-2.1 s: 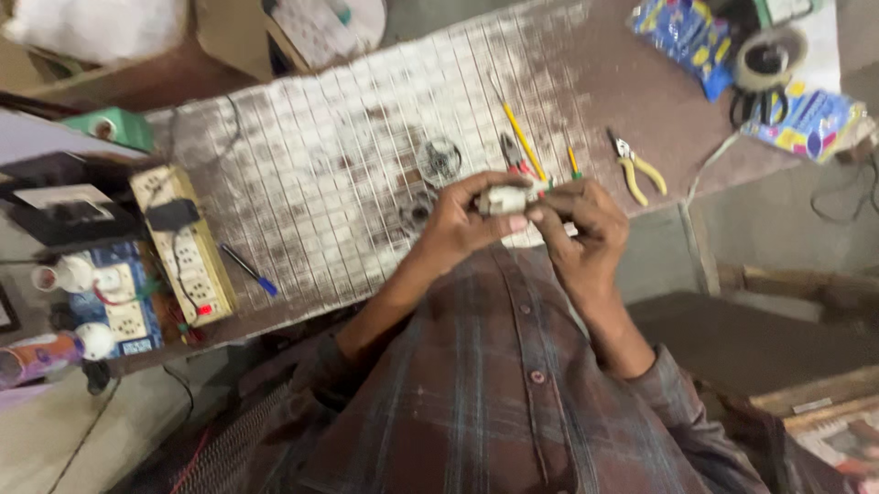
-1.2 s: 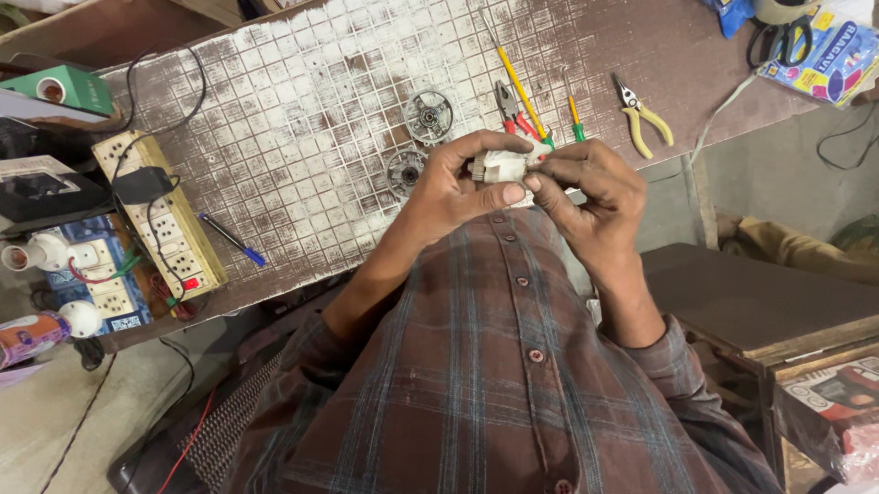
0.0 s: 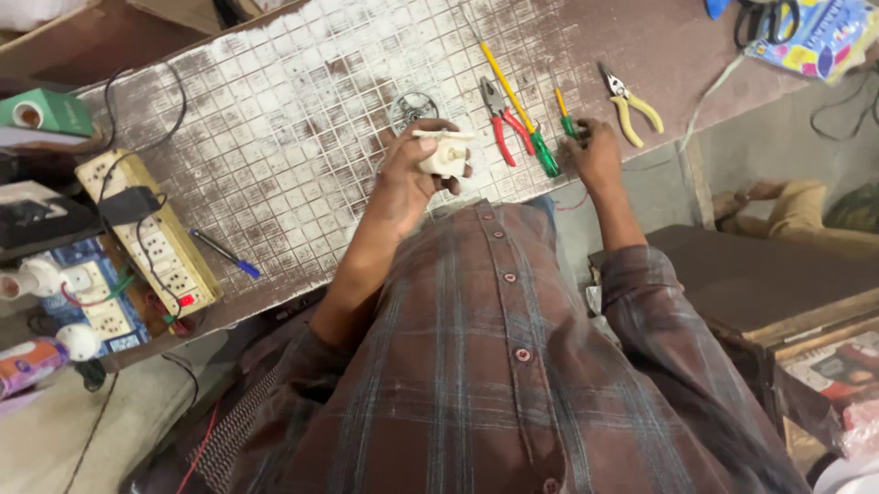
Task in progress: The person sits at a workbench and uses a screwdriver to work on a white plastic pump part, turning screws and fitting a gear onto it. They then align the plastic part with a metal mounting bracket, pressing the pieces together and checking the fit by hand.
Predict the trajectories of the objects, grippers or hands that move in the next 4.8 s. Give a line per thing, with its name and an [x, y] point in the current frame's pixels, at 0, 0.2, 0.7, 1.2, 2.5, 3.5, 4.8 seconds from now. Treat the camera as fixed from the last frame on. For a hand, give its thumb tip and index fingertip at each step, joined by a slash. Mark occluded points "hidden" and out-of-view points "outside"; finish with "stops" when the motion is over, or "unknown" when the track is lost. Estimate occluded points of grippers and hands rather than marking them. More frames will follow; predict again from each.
white plastic pump part with gear: [444, 154] [455, 154] [459, 165] [454, 173] [432, 157] [433, 162] [442, 146]
green-handled screwdriver with short yellow sleeve: [563, 108] [568, 106] [566, 196] [550, 200] [530, 209] [534, 205] [547, 191]
left hand: [429, 145]/[449, 129] [442, 144]/[463, 129] [454, 140]/[471, 138] [457, 151]/[471, 145] [452, 157]/[458, 143] [458, 167]/[460, 147] [480, 177]/[466, 140]
right hand: [562, 135]/[576, 117] [563, 125]/[573, 117] [588, 219]/[604, 203] [574, 223]/[587, 207] [537, 228]/[559, 212] [548, 225]/[563, 207] [555, 208]/[574, 187]

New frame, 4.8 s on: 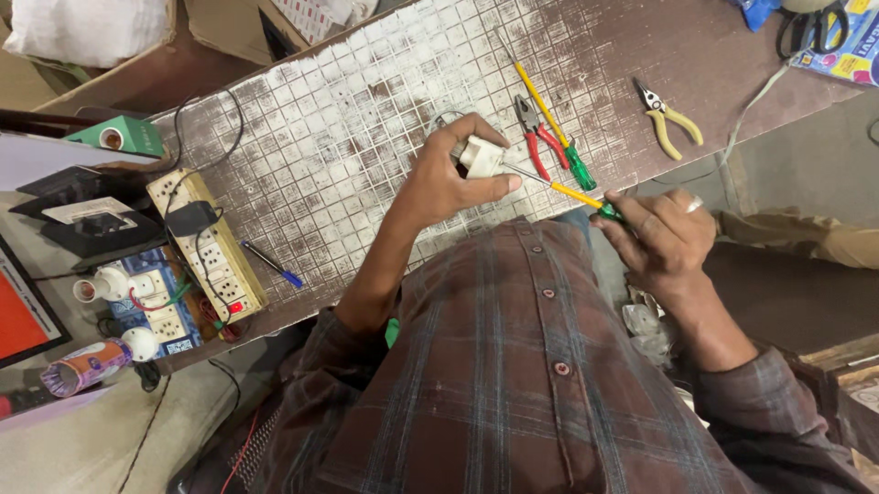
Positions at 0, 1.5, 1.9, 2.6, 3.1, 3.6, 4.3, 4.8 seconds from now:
white plastic pump part with gear: [482, 158] [486, 153] [486, 157] [468, 167] [454, 169] [454, 168] [478, 167] [496, 177]
green-handled screwdriver with short yellow sleeve: [585, 199] [579, 207] [583, 211] [619, 132] [597, 131] [522, 143] [555, 159] [567, 160]
left hand: [519, 186]/[505, 152] [511, 176]/[506, 150] [508, 178]/[505, 152] [443, 148]/[475, 147] [430, 149]/[456, 153] [419, 151]/[460, 144] [463, 200]/[475, 111] [498, 213]/[490, 119]
right hand: [593, 216]/[612, 195] [592, 230]/[616, 215] [597, 237]/[615, 227] [599, 131]/[604, 123] [577, 136]/[582, 128] [521, 147]/[519, 133] [516, 179]/[522, 171] [531, 169]/[538, 166]

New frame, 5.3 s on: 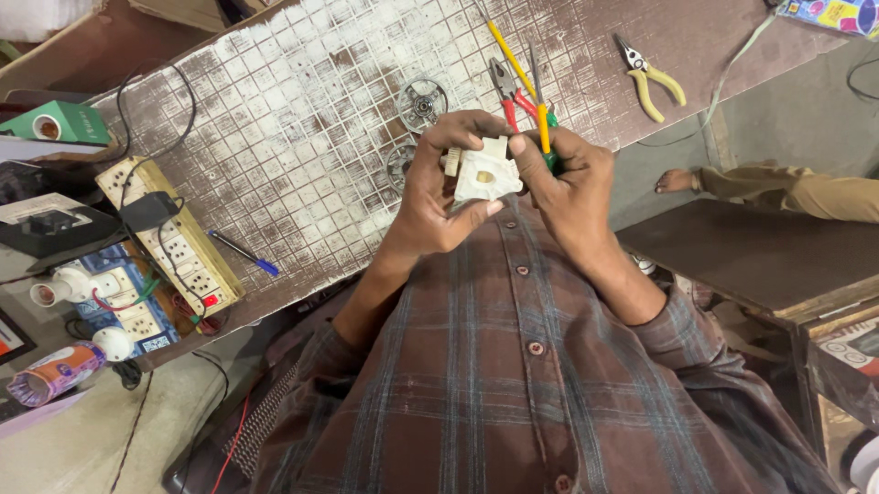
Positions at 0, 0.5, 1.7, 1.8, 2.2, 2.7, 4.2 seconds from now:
white plastic pump part with gear: [482, 170] [486, 168] [412, 149] [412, 152] [421, 162] [424, 167] [442, 174]
green-handled screwdriver with short yellow sleeve: [544, 134] [546, 124] [542, 163] [542, 169] [546, 163] [547, 167] [565, 180]
left hand: [500, 203]/[477, 144] [501, 201]/[477, 144] [440, 160]/[426, 120] [444, 168]/[435, 118] [458, 185]/[449, 127] [462, 193]/[457, 132] [480, 204]/[483, 134]
right hand: [517, 141]/[517, 150] [515, 133]/[520, 143] [566, 188]/[581, 149] [570, 192]/[586, 162] [575, 182]/[587, 166] [573, 186]/[583, 162] [586, 194]/[605, 171]

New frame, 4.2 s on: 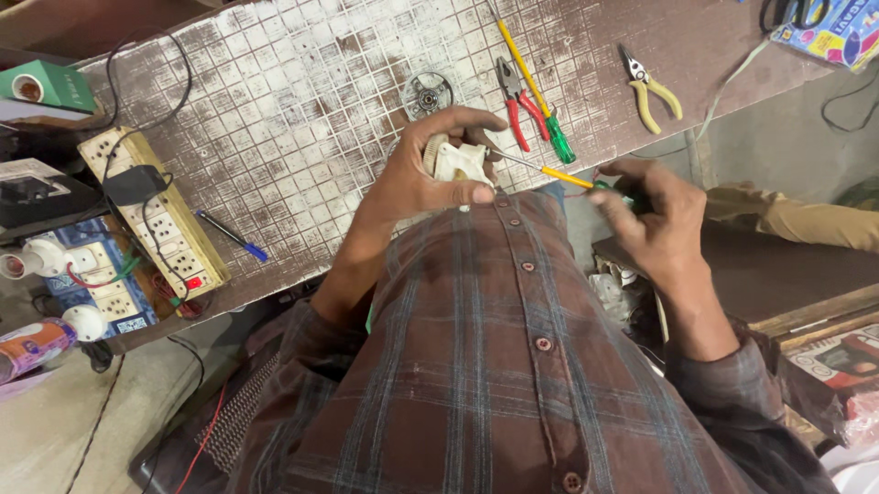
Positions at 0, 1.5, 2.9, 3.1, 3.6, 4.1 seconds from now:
green-handled screwdriver with short yellow sleeve: [574, 180] [571, 178] [562, 197] [562, 194] [561, 203] [572, 202]
left hand: [493, 196]/[501, 127] [469, 163]/[486, 118] [484, 185]/[496, 139] [477, 180]/[493, 128] [488, 198]/[508, 147] [487, 189]/[509, 130]
right hand: [593, 195]/[613, 173] [595, 199]/[609, 182] [583, 209]/[588, 223] [580, 221]/[602, 198] [582, 213]/[575, 227] [578, 217]/[593, 199]

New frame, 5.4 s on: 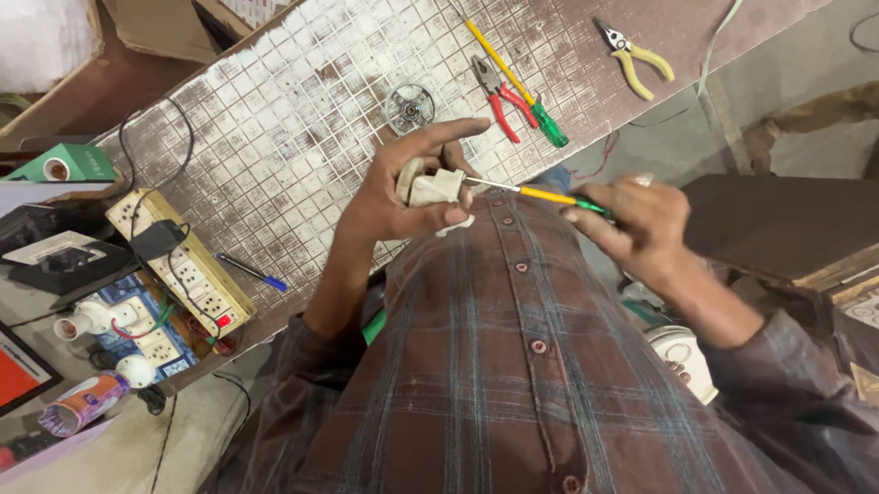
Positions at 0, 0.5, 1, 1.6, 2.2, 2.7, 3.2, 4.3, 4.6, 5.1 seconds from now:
white plastic pump part with gear: [434, 189] [440, 189] [437, 180] [431, 129] [506, 146] [578, 136] [582, 137] [573, 129] [567, 133] [558, 138]
green-handled screwdriver with short yellow sleeve: [556, 198] [564, 193] [559, 196] [569, 141] [584, 131] [669, 139] [676, 146] [669, 121] [655, 137] [649, 137]
left hand: [464, 218]/[478, 128] [475, 221]/[481, 118] [474, 212]/[476, 107] [441, 112]/[440, 63] [485, 130]/[495, 69] [566, 150]/[559, 85] [569, 151]/[555, 101] [541, 138]/[529, 97] [531, 110]/[532, 91] [524, 119]/[529, 106]
right hand: [563, 214]/[577, 190] [575, 204]/[594, 182] [567, 213]/[585, 190] [564, 168]/[571, 149] [533, 152]/[542, 122] [607, 147]/[611, 148] [606, 150]/[628, 129] [605, 135]/[613, 130] [595, 137]/[608, 132] [587, 134]/[594, 134]

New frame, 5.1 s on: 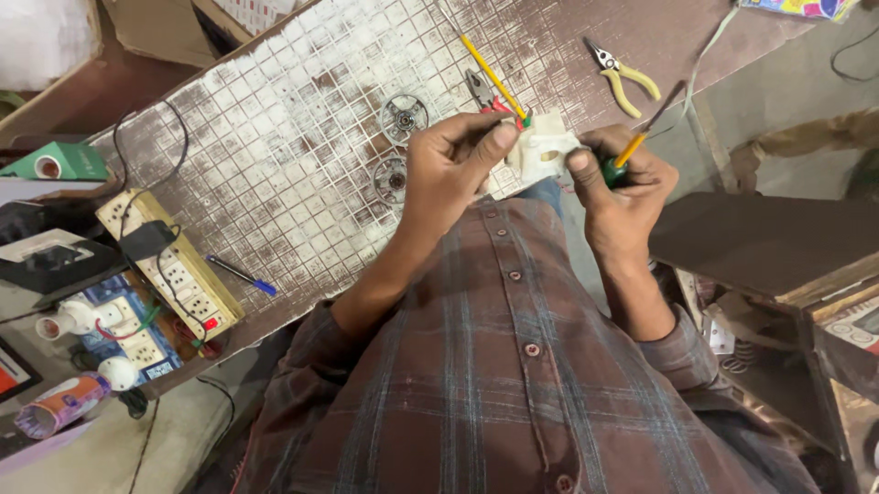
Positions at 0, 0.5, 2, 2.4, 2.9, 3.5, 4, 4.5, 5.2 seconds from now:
white plastic pump part with gear: [543, 150] [534, 150] [535, 146] [541, 139] [530, 147] [520, 145] [447, 108] [449, 140] [458, 173]
green-handled screwdriver with short yellow sleeve: [629, 151] [623, 147] [627, 133] [639, 139] [619, 143] [578, 119] [624, 133] [676, 165] [624, 179]
left hand: [510, 130]/[515, 118] [502, 145]/[502, 124] [511, 168]/[493, 122] [519, 183]/[492, 105] [508, 160]/[503, 113] [532, 166]/[514, 110] [452, 124]/[459, 74] [450, 135]/[460, 96] [454, 169]/[488, 138]
right hand: [570, 147]/[578, 147] [564, 154]/[571, 149] [572, 146]/[575, 143] [583, 147]/[587, 141] [564, 153]/[570, 147] [536, 143]/[540, 127] [613, 175]/[622, 120] [679, 150]/[671, 157] [573, 176]/[605, 173]

